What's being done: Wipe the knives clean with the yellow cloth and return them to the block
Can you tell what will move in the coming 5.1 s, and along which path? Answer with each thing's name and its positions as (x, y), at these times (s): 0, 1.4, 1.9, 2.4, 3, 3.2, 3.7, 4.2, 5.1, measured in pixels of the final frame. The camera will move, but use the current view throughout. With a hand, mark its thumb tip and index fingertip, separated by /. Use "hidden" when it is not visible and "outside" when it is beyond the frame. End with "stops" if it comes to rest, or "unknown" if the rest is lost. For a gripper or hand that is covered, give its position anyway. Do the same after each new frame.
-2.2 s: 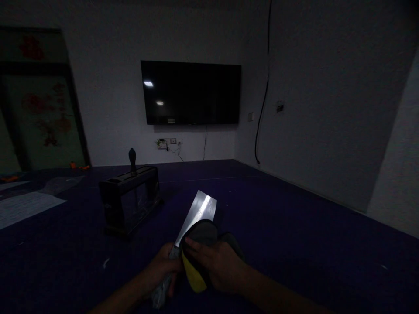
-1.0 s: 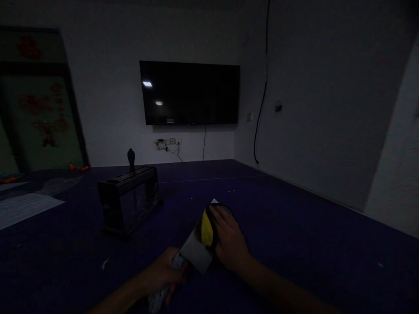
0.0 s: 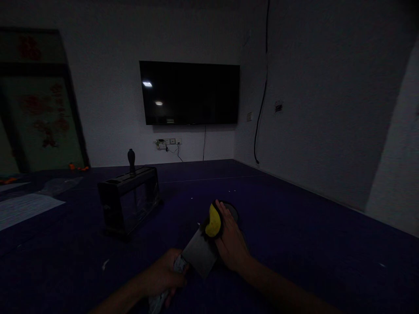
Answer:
steel cleaver with gray handle: (194, 251) (195, 251) (192, 247) (189, 241) (185, 234) (183, 232) stops
yellow and gray cloth: (217, 222) (218, 222) (216, 224) (213, 227) (211, 233) (208, 240) (203, 249) stops
left hand: (183, 287)/(186, 274) (183, 286)/(185, 274) (184, 281)/(184, 270) (184, 274)/(181, 265) (181, 263)/(179, 261) (180, 260)/(179, 256) (180, 255)/(178, 254) (178, 255)/(176, 255) (179, 258)/(177, 258)
right hand: (216, 231)/(216, 205) (217, 231)/(218, 206) (217, 233)/(215, 207) (215, 237)/(212, 209) (214, 251)/(202, 219) (214, 260)/(197, 226) (215, 276)/(189, 243) (213, 272)/(189, 236) (213, 277)/(186, 243)

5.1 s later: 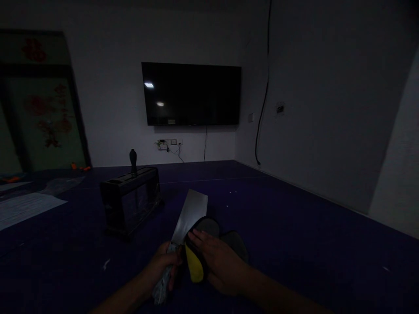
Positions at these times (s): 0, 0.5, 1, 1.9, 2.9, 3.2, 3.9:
steel cleaver with gray handle: (182, 230) (182, 231) (184, 229) (182, 229) (200, 221) (195, 222) (184, 232)
left hand: (180, 260)/(178, 259) (182, 260)/(180, 259) (185, 263)/(186, 257) (183, 261)/(184, 257) (190, 275)/(192, 262) (185, 273)/(190, 257) (184, 266)/(184, 261)
right hand: (213, 279)/(186, 244) (212, 267)/(192, 232) (215, 282)/(185, 247) (212, 279)/(187, 242) (208, 283)/(182, 246) (210, 282)/(182, 245) (209, 274)/(187, 236)

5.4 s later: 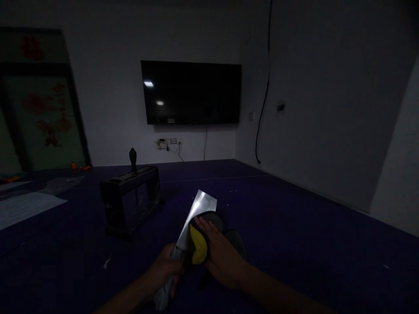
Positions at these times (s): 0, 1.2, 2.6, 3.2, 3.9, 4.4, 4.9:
steel cleaver with gray handle: (185, 235) (189, 243) (190, 241) (192, 247) (192, 243) (190, 239) (192, 246)
yellow and gray cloth: (206, 239) (208, 239) (212, 234) (212, 235) (215, 232) (212, 234) (211, 236)
left hand: (184, 268)/(184, 261) (186, 278)/(189, 268) (184, 273)/(184, 267) (187, 279)/(187, 268) (185, 278)/(186, 269) (186, 272)/(185, 265) (188, 278)/(190, 270)
right hand: (206, 258)/(192, 227) (207, 265)/(196, 224) (215, 243)/(197, 230) (213, 252)/(195, 232) (214, 237)/(206, 213) (212, 243)/(200, 222) (212, 246)/(196, 226)

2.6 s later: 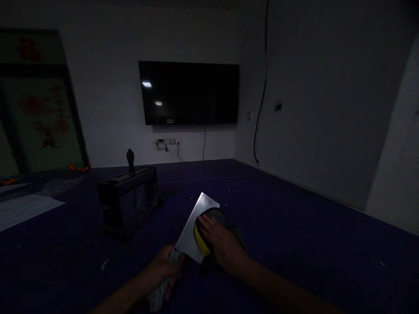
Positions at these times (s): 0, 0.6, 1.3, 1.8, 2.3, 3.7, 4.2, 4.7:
right hand: (212, 243)/(195, 230) (210, 252)/(192, 232) (211, 237)/(203, 213) (209, 243)/(197, 222) (209, 246)/(193, 227) (211, 240)/(200, 218) (215, 232)/(210, 208) (214, 232)/(209, 210)

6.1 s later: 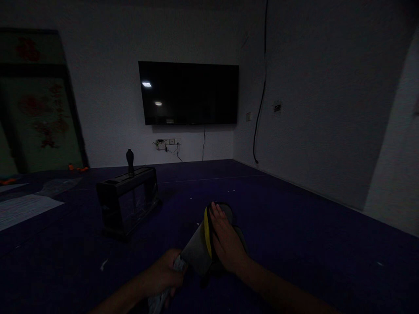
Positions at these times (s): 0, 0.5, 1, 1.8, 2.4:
steel cleaver with gray handle: (194, 251) (194, 251) (193, 251) (186, 240) (184, 227)
yellow and gray cloth: (214, 233) (214, 232) (214, 231) (206, 236) (204, 243)
left hand: (180, 286)/(185, 276) (180, 287)/(185, 279) (180, 285)/(185, 275) (181, 270)/(181, 266) (181, 268)/(184, 258)

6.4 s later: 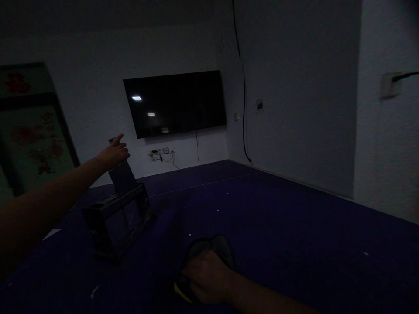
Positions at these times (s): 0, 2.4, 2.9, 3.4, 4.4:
steel cleaver with gray handle: (120, 172) (130, 181) stops
yellow and gray cloth: (206, 257) (194, 253) (192, 255) (191, 256) (187, 263)
honing steel with black handle: hidden (163, 219) (184, 253) (186, 249) (182, 255)
left hand: (123, 153)/(124, 159) (166, 259)/(173, 242) outside/(196, 289) outside/(195, 300) (186, 270)/(189, 281)
right hand: (194, 286)/(184, 279) (194, 246)/(187, 246) unknown

